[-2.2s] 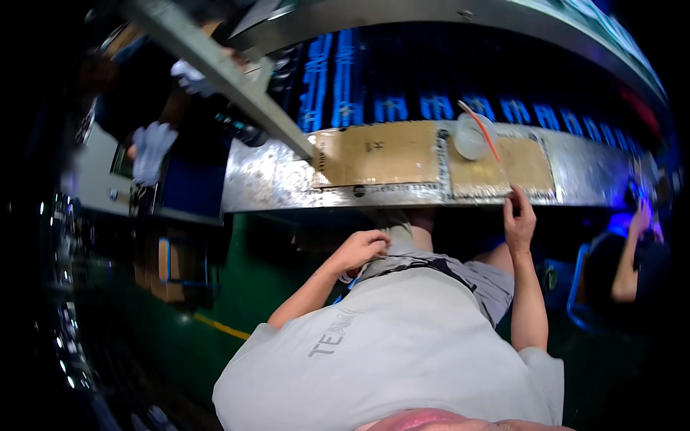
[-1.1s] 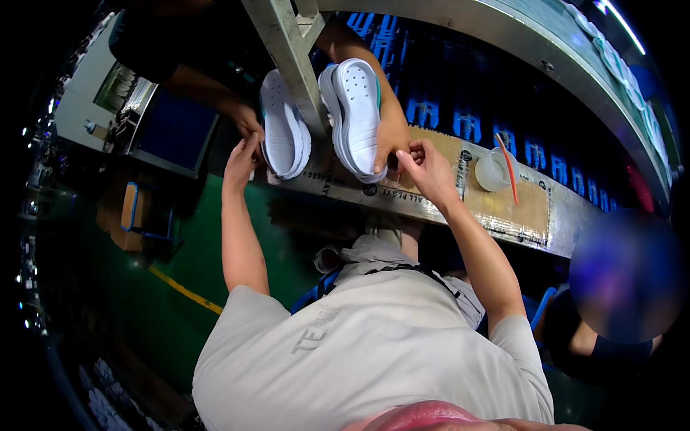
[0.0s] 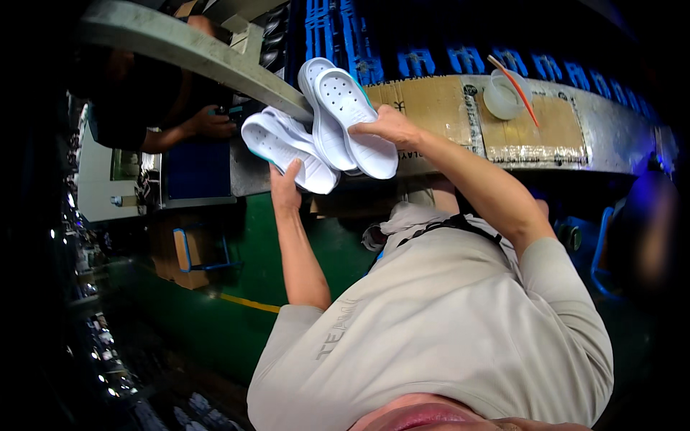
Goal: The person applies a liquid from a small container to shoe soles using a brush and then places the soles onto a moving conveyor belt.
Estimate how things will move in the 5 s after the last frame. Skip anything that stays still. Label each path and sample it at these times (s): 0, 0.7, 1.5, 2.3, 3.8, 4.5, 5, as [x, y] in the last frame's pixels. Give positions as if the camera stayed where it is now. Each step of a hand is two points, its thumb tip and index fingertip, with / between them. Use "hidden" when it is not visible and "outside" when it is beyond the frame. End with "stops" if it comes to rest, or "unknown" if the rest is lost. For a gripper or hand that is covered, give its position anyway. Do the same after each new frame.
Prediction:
orange-handled brush: [515, 88] [515, 88] [515, 88] [514, 90] [532, 131] [520, 130] [534, 156]
white shoe sole with teal trim: [357, 122] [439, 107] [471, 128] [485, 118] [458, 76] [472, 86] [470, 173]
white shoe sole with teal trim: [287, 153] [360, 115] stops
white shoe sole with teal trim: [321, 113] [397, 71] [421, 94] stops
left hand: [297, 161]/[282, 146] [370, 130]/[351, 105] [358, 126]/[344, 108] [455, 123]/[487, 123] [448, 104]/[461, 72] [473, 122]/[465, 81] [452, 126]/[490, 169]
right hand: [352, 132]/[351, 119] [433, 117]/[432, 93] [475, 110]/[460, 118] [539, 103]/[536, 74] [543, 140]/[540, 128] [544, 131]/[526, 128] [547, 168]/[539, 152]

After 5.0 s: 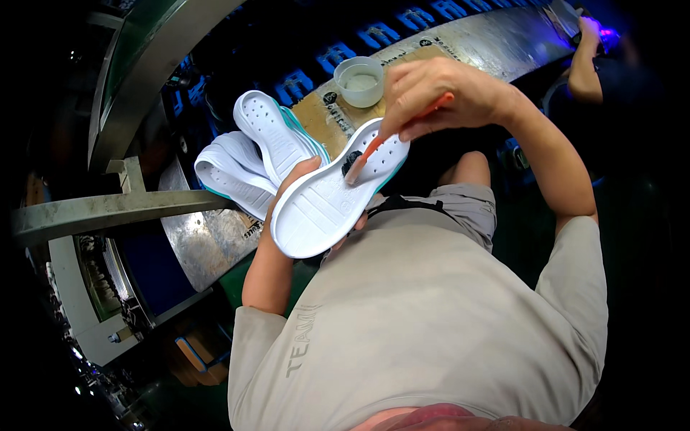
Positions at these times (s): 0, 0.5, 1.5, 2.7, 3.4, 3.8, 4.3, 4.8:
orange-handled brush: [397, 130] [417, 106] [451, 105] [383, 62] [408, 64] [388, 56] [361, 96] [374, 142]
white shoe sole with teal trim: [336, 191] [335, 166] hidden hidden hidden hidden hidden hidden
white shoe sole with teal trim: [234, 183] [234, 183] [234, 183] [225, 203] [228, 251] [275, 213] [314, 209] [272, 148]
left hand: [310, 153]/[365, 169] [299, 153]/[356, 153] [165, 107]/[163, 96] [211, 201]/[222, 179] [219, 251]/[216, 233] [230, 221]/[267, 171] [275, 184]/[339, 173] [227, 153]/[271, 116]
right hand: [406, 139]/[387, 130] [424, 106]/[418, 101] [468, 103]/[456, 98] [383, 61]/[385, 56] [412, 61]/[406, 58] [404, 57]/[390, 50] [372, 106]/[359, 96] [379, 149]/[371, 138]

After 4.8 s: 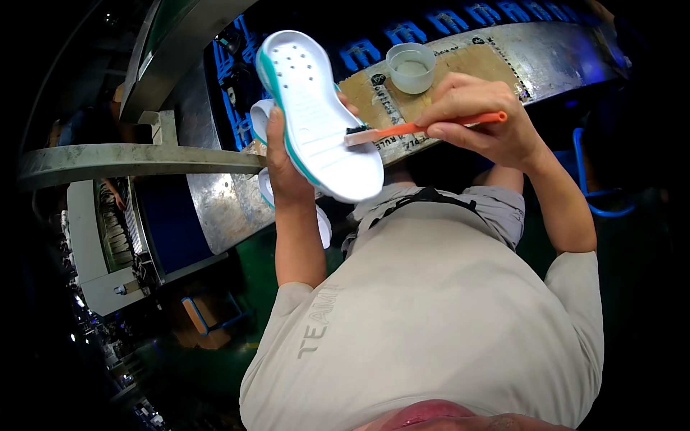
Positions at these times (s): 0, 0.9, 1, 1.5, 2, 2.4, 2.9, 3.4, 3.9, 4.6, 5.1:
orange-handled brush: [425, 126] [416, 103] [458, 84] [481, 104] [448, 67] [426, 53] [429, 40] [416, 101] [411, 85] [413, 149] [388, 100]
white shoe sole with teal trim: [318, 116] [337, 102] [336, 86] hidden hidden hidden hidden hidden hidden hidden hidden
white shoe sole with teal trim: [293, 209] [293, 209] [293, 209] [293, 209] [294, 208] [298, 201] [262, 210] [346, 186] [335, 142] [287, 99] [314, 91]
left hand: [272, 114]/[322, 85] [311, 108]/[307, 74] [299, 89]/[321, 51] [125, 2]/outside [295, 196]/[266, 198] [289, 197]/[281, 198] [250, 221]/[265, 178] [317, 157]/[370, 157] [308, 133]/[331, 98] [258, 109]/[273, 72] [289, 105]/[276, 77]
right hand: [429, 133]/[422, 121] [444, 90]/[422, 99] [486, 81]/[465, 80] [499, 100]/[484, 98] [453, 65]/[450, 62] [421, 57]/[427, 54] [435, 38]/[428, 34] [429, 119]/[412, 102] [418, 90]/[411, 79] [419, 146]/[415, 151] [412, 86]/[391, 101]

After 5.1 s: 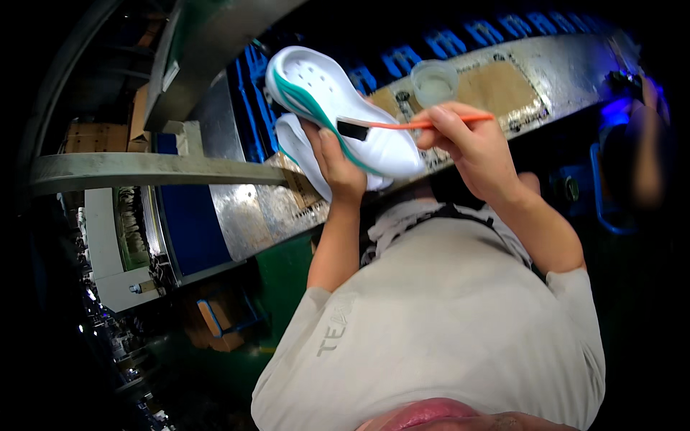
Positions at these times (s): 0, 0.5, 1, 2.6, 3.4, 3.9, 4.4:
orange-handled brush: [414, 125] [512, 112] [499, 112] [444, 141] [454, 116] [471, 108] [488, 86]
white shoe sole with teal trim: [343, 114] outside hidden hidden hidden hidden hidden
white shoe sole with teal trim: [342, 131] [342, 131] [342, 131] [317, 116] [370, 152] [371, 196] [379, 161]
right hand: [438, 112]/[417, 126] [540, 117]/[520, 110] [515, 113]/[503, 107] [451, 146]/[443, 134] [463, 129]/[448, 115] [480, 119]/[470, 106] [507, 90]/[496, 84]

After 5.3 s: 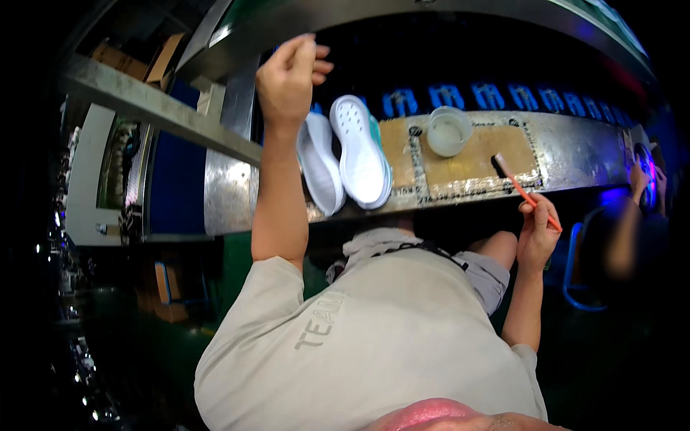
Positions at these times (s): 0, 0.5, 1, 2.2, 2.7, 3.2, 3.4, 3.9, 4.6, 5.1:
orange-handled brush: [526, 195] [503, 148] [467, 124] [431, 136] [424, 135] [414, 193] [415, 201] [396, 174] [499, 185] [499, 162]
white shoe sole with teal trim: [320, 164] [320, 164] [305, 167] [323, 206] [339, 206] [321, 143] [320, 137] [334, 138] hidden hidden
left hand: [302, 47]/[313, 41] [309, 159]/[303, 169] [286, 167]/[290, 162] [300, 180]/[350, 180] [321, 182]/[369, 195] [289, 139]/[333, 116] [289, 138]/[328, 112] [325, 155]/[330, 115] outside [345, 135]/[329, 132]
right hand: [539, 203]/[533, 193] [512, 148]/[506, 142] [467, 118]/[471, 118] [442, 143]/[433, 133] [430, 141]/[426, 131] [421, 197]/[416, 186] [421, 206]/[417, 201] [410, 168]/[396, 175] [522, 194]/[509, 188] [516, 160]/[505, 156]

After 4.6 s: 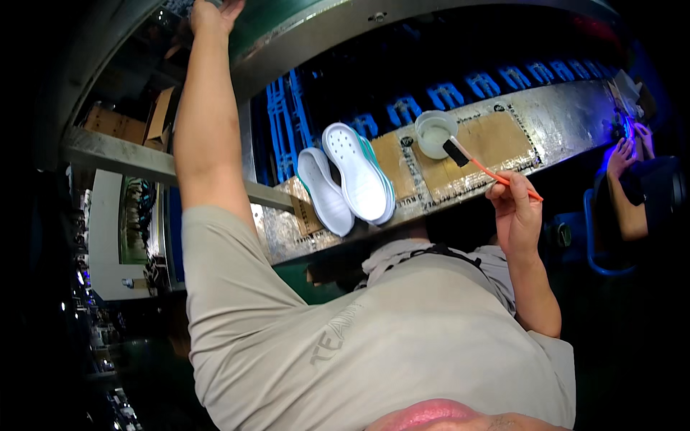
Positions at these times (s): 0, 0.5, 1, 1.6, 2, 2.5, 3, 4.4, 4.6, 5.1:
orange-handled brush: [492, 175] [489, 151] [459, 126] [431, 146] [432, 175] [425, 182] [437, 168] [532, 174] [535, 180] [518, 171]
white shoe sole with teal trim: [357, 172] [357, 172] [343, 181] [363, 173] [338, 155] [349, 148] [367, 193] [372, 120] hidden hidden
white shoe sole with teal trim: hidden hidden [375, 212] [375, 212] [375, 212] [375, 212] [375, 212] [375, 212] [375, 212] [360, 176]
left hand: outside [340, 161]/[326, 161] [322, 186]/[346, 170] [355, 199]/[380, 162] [353, 196]/[349, 141] [385, 200]/[357, 142] [335, 179]/[390, 180] [304, 92]/[397, 105] outside [364, 153]/[342, 152]
right hand: [516, 178]/[502, 174] [504, 146]/[493, 145] [457, 120]/[461, 120] [438, 141]/[433, 140] [437, 177]/[435, 170] [435, 171]/[425, 182] [446, 175]/[437, 165] [547, 177]/[538, 170] [550, 186]/[541, 179] [532, 172]/[522, 167]

